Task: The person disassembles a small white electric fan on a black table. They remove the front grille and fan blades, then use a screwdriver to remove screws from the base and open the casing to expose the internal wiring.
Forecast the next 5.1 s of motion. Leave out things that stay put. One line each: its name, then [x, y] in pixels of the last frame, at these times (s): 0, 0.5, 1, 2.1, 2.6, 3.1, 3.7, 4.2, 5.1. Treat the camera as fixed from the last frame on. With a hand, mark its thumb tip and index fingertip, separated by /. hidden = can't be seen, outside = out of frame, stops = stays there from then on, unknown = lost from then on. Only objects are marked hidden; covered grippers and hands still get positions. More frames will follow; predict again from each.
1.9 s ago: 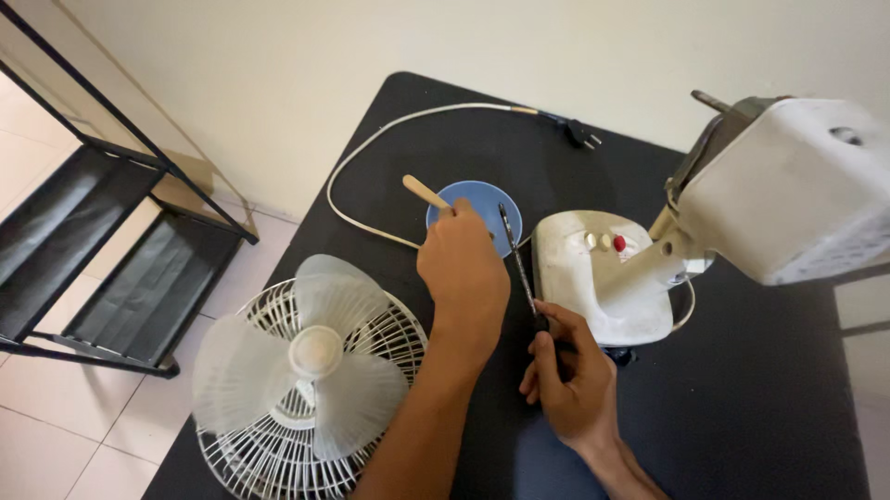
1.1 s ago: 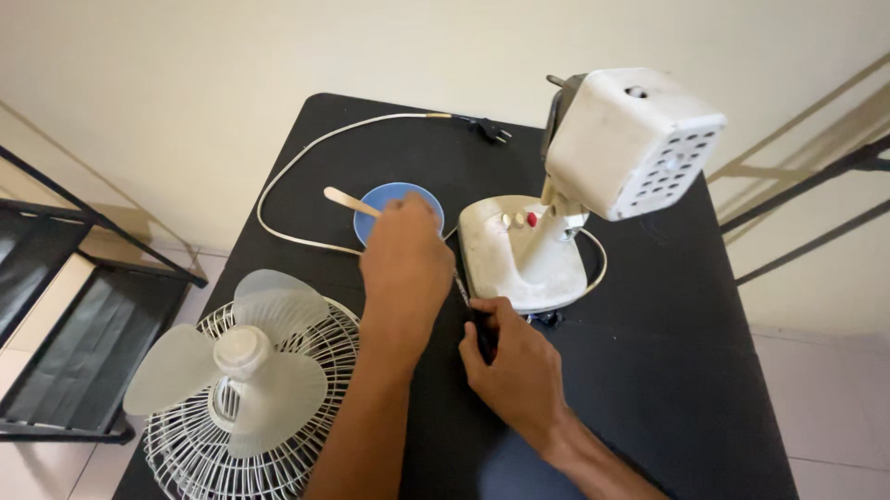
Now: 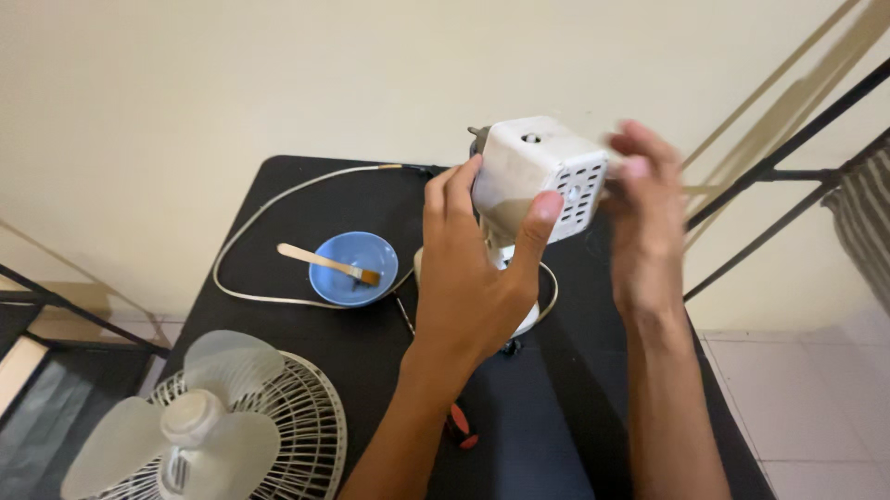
white vented motor cover: [542, 178] [526, 184] [524, 186] [567, 290] [500, 312] [348, 441] outside outside [394, 400]
white fan stand with motor and cord: [501, 256] [502, 287] [499, 285] [493, 276] stops
white fan grille with blades: [216, 437] [216, 437] [216, 437] [216, 437] [216, 437] [216, 437] [230, 458] [230, 451] [218, 462]
left hand: [555, 205]/[475, 153] [521, 198]/[479, 153] [518, 192]/[486, 156] [577, 298]/[529, 297] [479, 283]/[437, 276] [166, 444]/[93, 384] outside outside outside
right hand: [641, 172]/[630, 136] [538, 211]/[543, 167] [539, 207]/[552, 159] [598, 305]/[589, 227] [518, 388]/[500, 273] outside/[360, 389] outside/[370, 498] outside [393, 470]/[431, 363]

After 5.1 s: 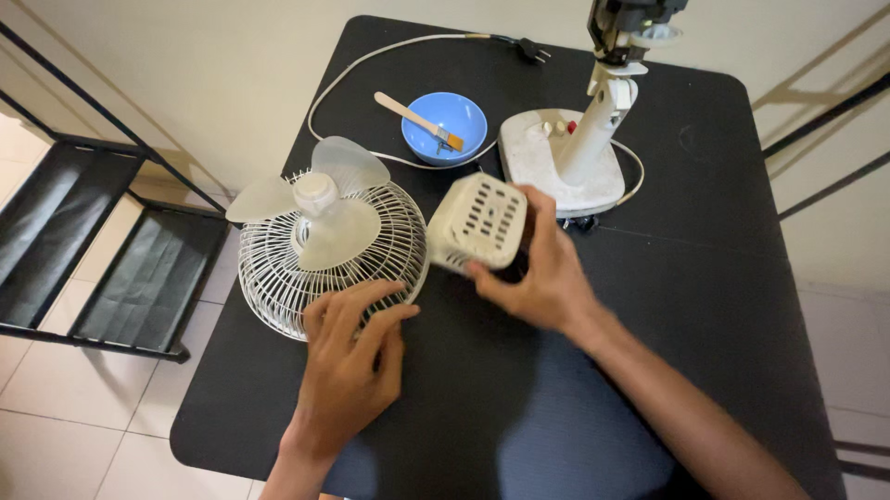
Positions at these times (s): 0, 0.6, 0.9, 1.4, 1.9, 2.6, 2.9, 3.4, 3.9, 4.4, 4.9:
white vented motor cover: [477, 225] [467, 199] stops
white fan stand with motor and cord: [587, 143] [587, 143] [586, 138] [607, 115] [620, 96] [613, 93] [621, 96] [632, 112] [618, 118] [617, 130] [611, 142]
left hand: [396, 326]/[408, 308] [429, 315]/[436, 291] [528, 273]/[532, 235] [622, 127]/[586, 98] [625, 102]/[606, 96] [614, 94]/[601, 90] [617, 93]/[606, 92] [620, 101]/[618, 102] [602, 118]/[608, 121] [587, 116]/[598, 133] [586, 102]/[585, 136]
right hand: [475, 273]/[518, 189] [487, 213]/[498, 164] [557, 160]/[608, 112] [584, 155]/[584, 154] [577, 165]/[592, 136] [572, 164]/[593, 109] [582, 164]/[596, 127] [599, 148]/[592, 147] [615, 150]/[590, 139] [621, 137]/[592, 152] [633, 120]/[601, 131]

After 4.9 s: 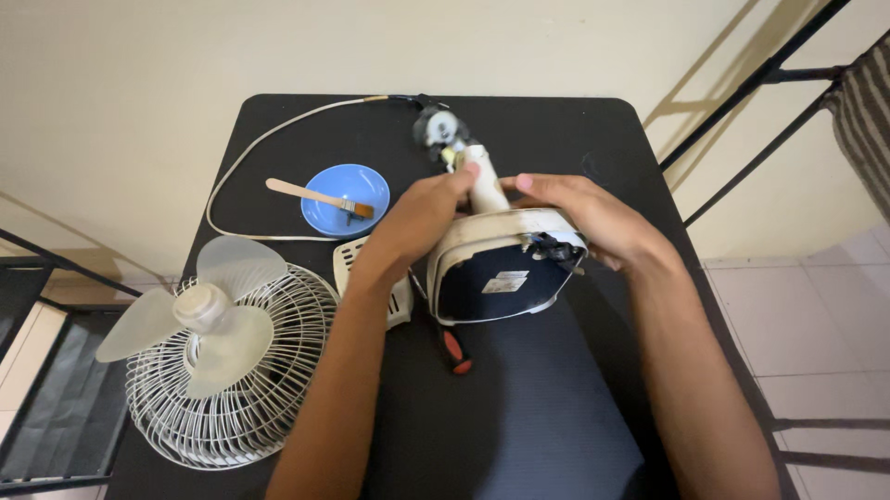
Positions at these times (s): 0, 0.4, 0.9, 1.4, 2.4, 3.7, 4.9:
red and black screwdriver: [442, 329] [442, 329] [442, 329] [442, 329] [431, 325] [653, 339] [654, 336]
white fan stand with motor and cord: [492, 215] [480, 224] [479, 217] [480, 214] [481, 215] [495, 188] [492, 183]
left hand: [473, 166]/[486, 191] [495, 296]/[463, 169] [488, 273]/[489, 213] [470, 273]/[472, 203] [440, 270]/[437, 215] [534, 213]/[559, 175] [535, 212]/[558, 174]
right hand: [520, 180]/[499, 185] [543, 269]/[500, 199] [585, 162]/[570, 159] [532, 187]/[495, 144] [414, 359]/[437, 323] [673, 370]/[725, 360] [683, 367]/[707, 353]

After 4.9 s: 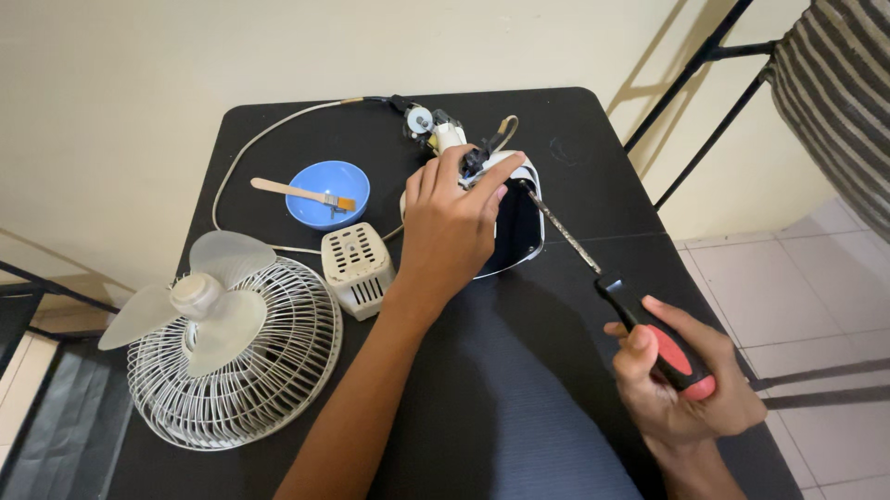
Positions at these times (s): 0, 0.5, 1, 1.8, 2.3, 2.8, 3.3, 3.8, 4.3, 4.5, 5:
red and black screwdriver: [612, 292] [609, 291] [579, 295] [607, 297] [623, 290] [599, 294] [602, 294] [613, 287] [601, 300] [602, 298] [577, 303]
left hand: [501, 191]/[518, 154] [504, 193]/[519, 155] [505, 190]/[523, 158] [501, 192]/[524, 152] [492, 178]/[499, 145] [559, 202]/[565, 232] [547, 207]/[569, 221] [551, 207]/[582, 214] [555, 216]/[581, 219] [553, 214]/[573, 225] [546, 213]/[567, 222]
right hand: [639, 317]/[660, 303] [631, 319]/[671, 308] [577, 341]/[594, 319] [596, 331]/[659, 336] [631, 339]/[683, 327] [610, 352]/[655, 368] [612, 356]/[677, 369] [645, 345]/[671, 361] [606, 355]/[678, 359] [609, 346]/[649, 366] [576, 376]/[651, 369]

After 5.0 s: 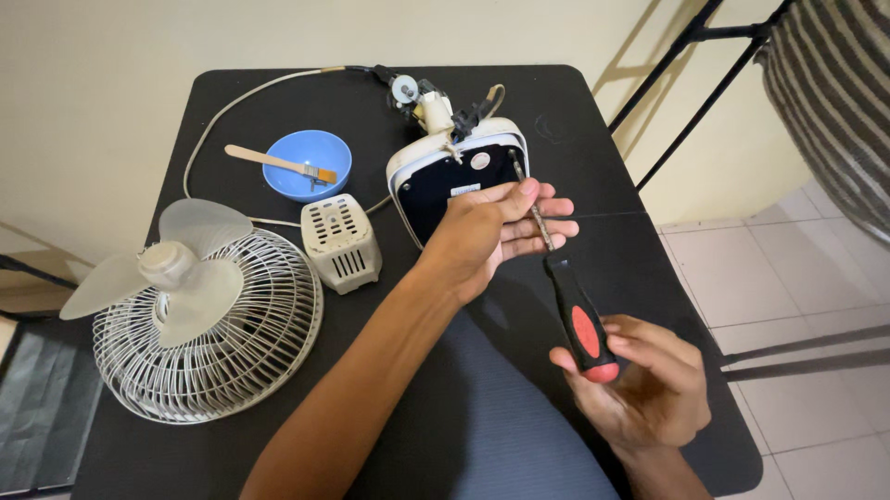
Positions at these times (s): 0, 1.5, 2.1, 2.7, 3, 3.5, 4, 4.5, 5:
red and black screwdriver: [559, 269] [574, 272] [576, 271] [564, 277] [573, 279] [567, 278] [569, 276] [572, 284] [572, 296]
left hand: [529, 183]/[550, 194] [534, 186]/[559, 190] [533, 192]/[560, 196] [533, 189]/[563, 200] [534, 189]/[559, 191] [525, 186]/[553, 191] [522, 178]/[544, 172] [506, 168]/[530, 162] [488, 158]/[514, 159]
right hand: [555, 344]/[628, 335] [582, 339]/[659, 349] [590, 330]/[677, 321] [568, 339]/[646, 345] [579, 323]/[636, 330] [564, 320]/[623, 292] [569, 316]/[620, 294] [570, 317]/[607, 296] [573, 324]/[603, 311]

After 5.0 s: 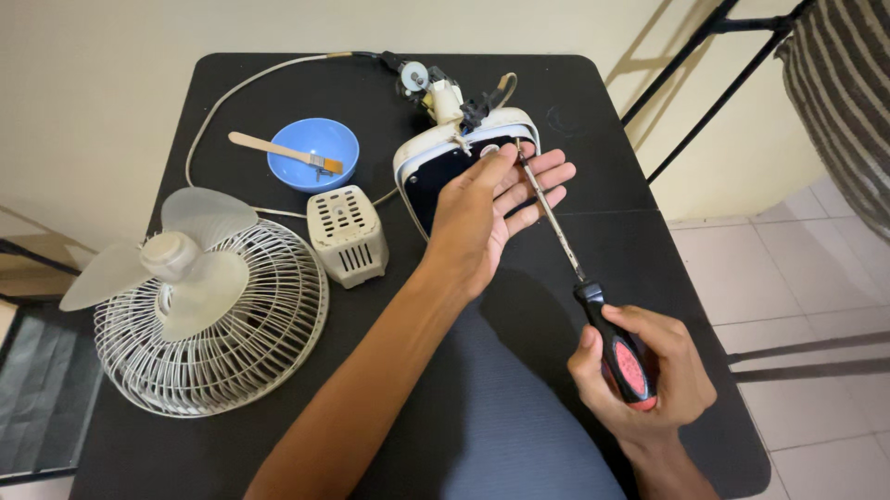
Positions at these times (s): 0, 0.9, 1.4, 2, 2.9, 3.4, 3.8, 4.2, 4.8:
red and black screwdriver: [588, 293] [400, 165] [359, 156] [406, 182] [547, 256] [550, 262] [559, 262] [541, 273] [516, 281]
white fan stand with motor and cord: [458, 136] [458, 136] [458, 136] [458, 136] [495, 134] [497, 131] stops
left hand: [505, 148]/[532, 151] [285, 87]/[287, 99] [311, 158]/[306, 160] [343, 113]/[345, 118] [447, 156]/[448, 124] stops
right hand: [588, 321]/[621, 310] [413, 185]/[414, 161] [368, 178]/[364, 155] [422, 203]/[423, 180] [582, 261]/[579, 258] [585, 266]/[581, 262] [600, 268]/[594, 262] [552, 290]/[549, 282] [511, 319]/[498, 303]

